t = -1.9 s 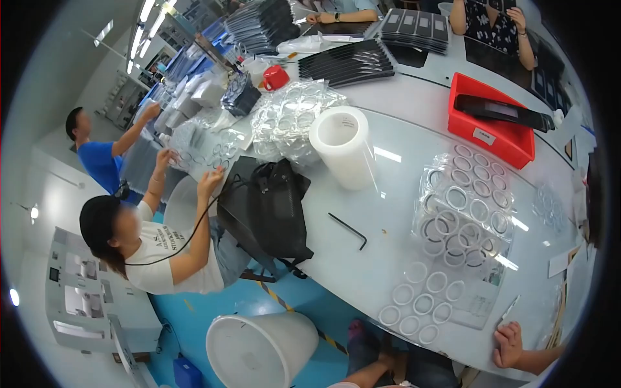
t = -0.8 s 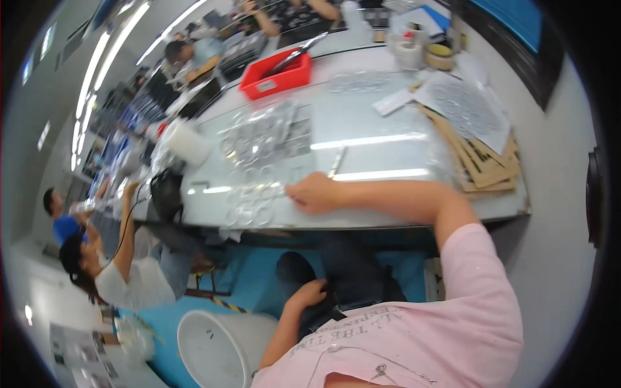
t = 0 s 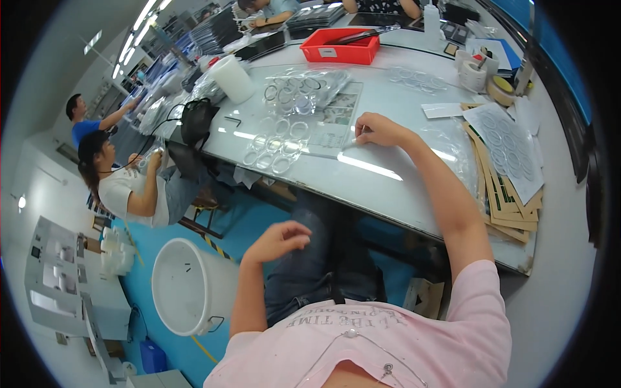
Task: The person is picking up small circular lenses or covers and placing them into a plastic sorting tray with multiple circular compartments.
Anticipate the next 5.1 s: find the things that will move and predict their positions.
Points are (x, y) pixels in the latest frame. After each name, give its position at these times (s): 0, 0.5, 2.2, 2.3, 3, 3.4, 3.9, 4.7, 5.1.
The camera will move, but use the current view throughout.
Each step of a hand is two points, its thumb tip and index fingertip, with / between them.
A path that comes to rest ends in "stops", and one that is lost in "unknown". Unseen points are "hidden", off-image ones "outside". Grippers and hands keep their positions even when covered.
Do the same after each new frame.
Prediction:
small metal craft knife: (353, 142) (355, 132) (317, 117) (318, 117) (307, 107) (319, 105) (323, 81) (285, 151) (249, 154)
long clear plastic strip of rings: (284, 126) (284, 131) (285, 144) (285, 144) (281, 149) (283, 154) (289, 149) (284, 164) (281, 162)
left hand: (304, 238)/(308, 232) (269, 164)/(272, 180) (259, 149)/(250, 139) (261, 148)/(252, 138) (256, 159)/(260, 155) (255, 167)/(259, 163) (258, 155)/(262, 156) (248, 177)/(253, 159) (242, 179)/(249, 163)
right hand: (360, 144)/(360, 136) (361, 136)/(364, 133) (316, 128)/(320, 128) (316, 129)/(320, 130) (316, 111)/(319, 121) (316, 109)/(327, 116) (321, 86)/(325, 97) (291, 166)/(296, 162) (272, 172)/(263, 160)

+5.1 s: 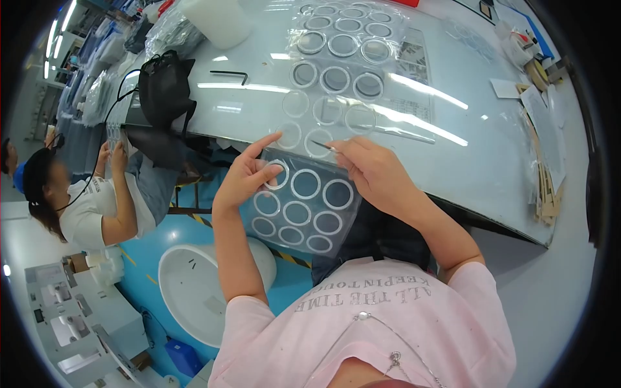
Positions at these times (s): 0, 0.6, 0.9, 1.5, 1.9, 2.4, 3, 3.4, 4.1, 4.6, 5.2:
small metal craft knife: (326, 146) (298, 151) hidden hidden hidden (437, 184) (531, 140) (508, 106) (498, 123) (536, 123) hidden
long clear plastic strip of rings: (323, 131) (330, 129) (331, 128) (331, 128) (335, 106) (333, 92) stops
cut clear sheet of rings: hidden hidden hidden hidden (306, 211) (307, 211) (468, 138) (459, 128) (463, 111) (468, 111) (469, 111)
left hand: (280, 169)/(280, 139) (280, 174)/(278, 137) (282, 175)/(278, 138) (283, 175)/(279, 137) (281, 176)/(279, 138) (272, 180)/(270, 135) (333, 159)/(328, 114) (328, 168)/(329, 140) (398, 153)/(404, 130) (448, 146)/(457, 125) (450, 153)/(458, 136)
right hand: (347, 163)/(330, 145) (314, 162)/(298, 151) (301, 161)/(288, 152) (296, 164)/(289, 160) (348, 179)/(336, 170) (415, 204)/(419, 176) (519, 123)/(511, 121) (497, 102)/(489, 104) (494, 136)/(497, 132) (531, 127)/(534, 126) (544, 158)/(551, 159)

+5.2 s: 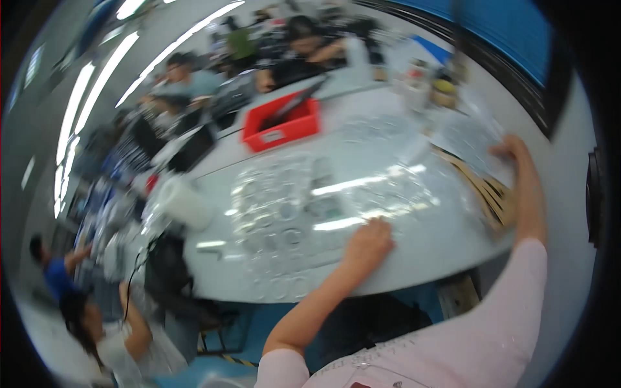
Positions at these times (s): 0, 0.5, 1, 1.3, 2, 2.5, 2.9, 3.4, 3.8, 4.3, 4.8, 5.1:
cut clear sheet of rings: (388, 197) (388, 200) (388, 200) (388, 200) (388, 200) (387, 195) (393, 195) (384, 188) (381, 185) (402, 186) (439, 100) (456, 136)
stack of clear ring sheets: (466, 139) (473, 138) (477, 116) (474, 122) (462, 138) (462, 141) (473, 131) (474, 135) (463, 151) stops
left hand: (387, 243)/(386, 226) (453, 210)/(436, 169) (460, 197)/(449, 175) (466, 189)/(460, 184) (472, 188)/(470, 184) (402, 239)/(405, 213) (410, 228)/(409, 210) (399, 217)/(402, 201) (386, 206)/(388, 187) (403, 220)/(414, 202) (409, 241)/(415, 229) (400, 237)/(403, 232)
right hand: (493, 156)/(501, 147) (495, 132)/(501, 136) (502, 108)/(504, 113) (503, 116)/(503, 119) (488, 147)/(496, 153) (491, 145)/(492, 149) (508, 142)/(508, 148) (501, 149)/(506, 151) (424, 168)/(426, 175) (437, 152)/(430, 167) (475, 118)/(466, 108) (481, 146)/(485, 152)

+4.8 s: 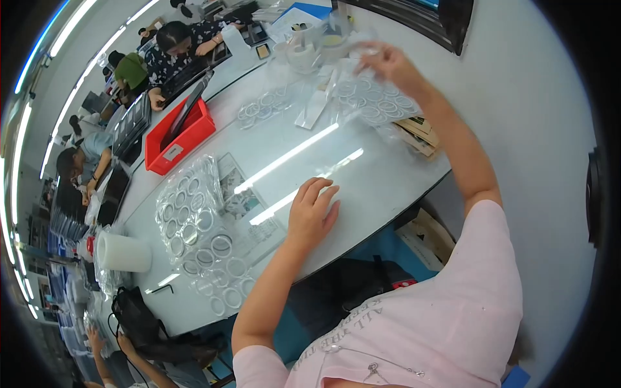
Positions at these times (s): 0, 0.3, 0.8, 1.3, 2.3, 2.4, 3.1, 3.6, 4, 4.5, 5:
small metal craft knife: hidden hidden hidden hidden hidden hidden (272, 291) (241, 164) hidden hidden hidden
long clear plastic strip of rings: (212, 266) (212, 266) (212, 266) (212, 266) (212, 262) (209, 262) (210, 278) (225, 270) (221, 263) (224, 243) (229, 211)
cut clear sheet of rings: (315, 53) (354, 83) (359, 86) (359, 82) (363, 86) stops
left hand: (334, 203)/(335, 188) (325, 202)/(325, 195) (334, 200)/(330, 200) (337, 196)/(335, 194) (210, 291)/(198, 292) (206, 291)/(198, 294) (196, 311)/(208, 307) (212, 312)/(212, 302) (199, 295)/(209, 292) (203, 270)/(207, 268) (208, 228)/(208, 227)
right hand: (362, 58)/(350, 51) (384, 85)/(391, 89) (393, 103)/(385, 87) (410, 98)/(397, 84) (281, 276)/(262, 265) (278, 275)/(260, 267) (269, 307)/(253, 289) (234, 184)/(238, 182) (209, 169)/(223, 171) (206, 167)/(212, 170) (220, 142)/(218, 146)

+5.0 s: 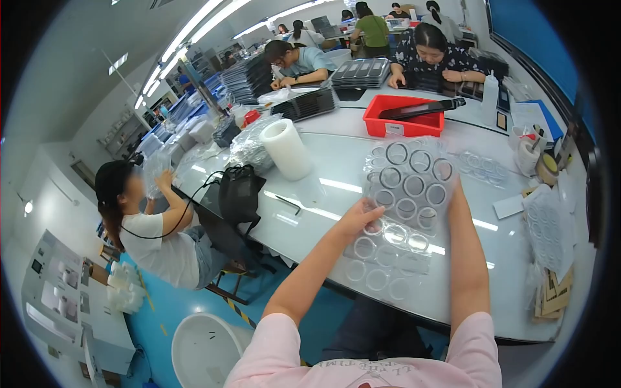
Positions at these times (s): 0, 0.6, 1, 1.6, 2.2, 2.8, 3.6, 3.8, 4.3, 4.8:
small metal craft knife: hidden (447, 162) (433, 227) (404, 290) (434, 269) (425, 268) (415, 275) (367, 281) hidden hidden
long clear plastic strip of rings: (403, 213) (377, 240) (379, 236) (379, 241) (379, 245) (378, 240) (373, 257) (375, 252) stops
left hand: (384, 209)/(380, 207) (332, 271)/(336, 266) (340, 269)/(336, 273) (340, 268)/(338, 272) (345, 259)/(345, 264) (327, 270)/(324, 241) (326, 287)/(334, 263) (327, 288)/(334, 262) (329, 290)/(334, 263) (330, 293)/(336, 266)
right hand: (441, 162)/(436, 162) (439, 158)/(438, 160) (421, 231)/(423, 235) (389, 298)/(390, 295) (411, 273)/(424, 250) (406, 268)/(426, 246) (403, 280)/(418, 259) (373, 290)/(369, 279) (343, 288)/(338, 278) (351, 295)/(346, 287)

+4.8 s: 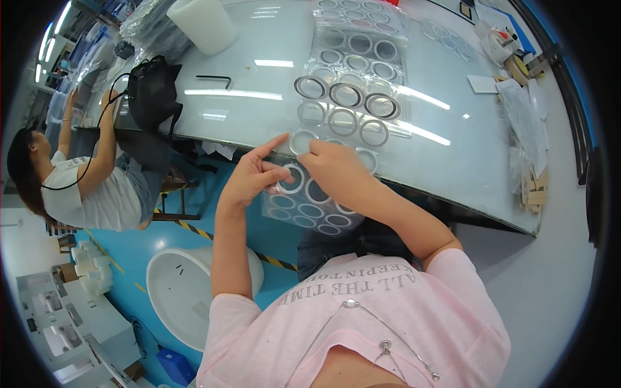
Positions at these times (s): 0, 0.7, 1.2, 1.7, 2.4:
long clear plastic strip of rings: (344, 109) (348, 94) (353, 79) stops
cut clear sheet of rings: (309, 199) (313, 198) (313, 197) (403, 158) (516, 123)
left hand: (288, 174)/(285, 139) (280, 178)/(278, 138) (283, 164)/(280, 134) (281, 156)/(276, 133) (293, 150)/(290, 133)
right hand: (316, 171)/(307, 162) (413, 192)/(411, 191) (350, 213)/(346, 196) (445, 170)/(443, 167) (540, 115)/(536, 105)

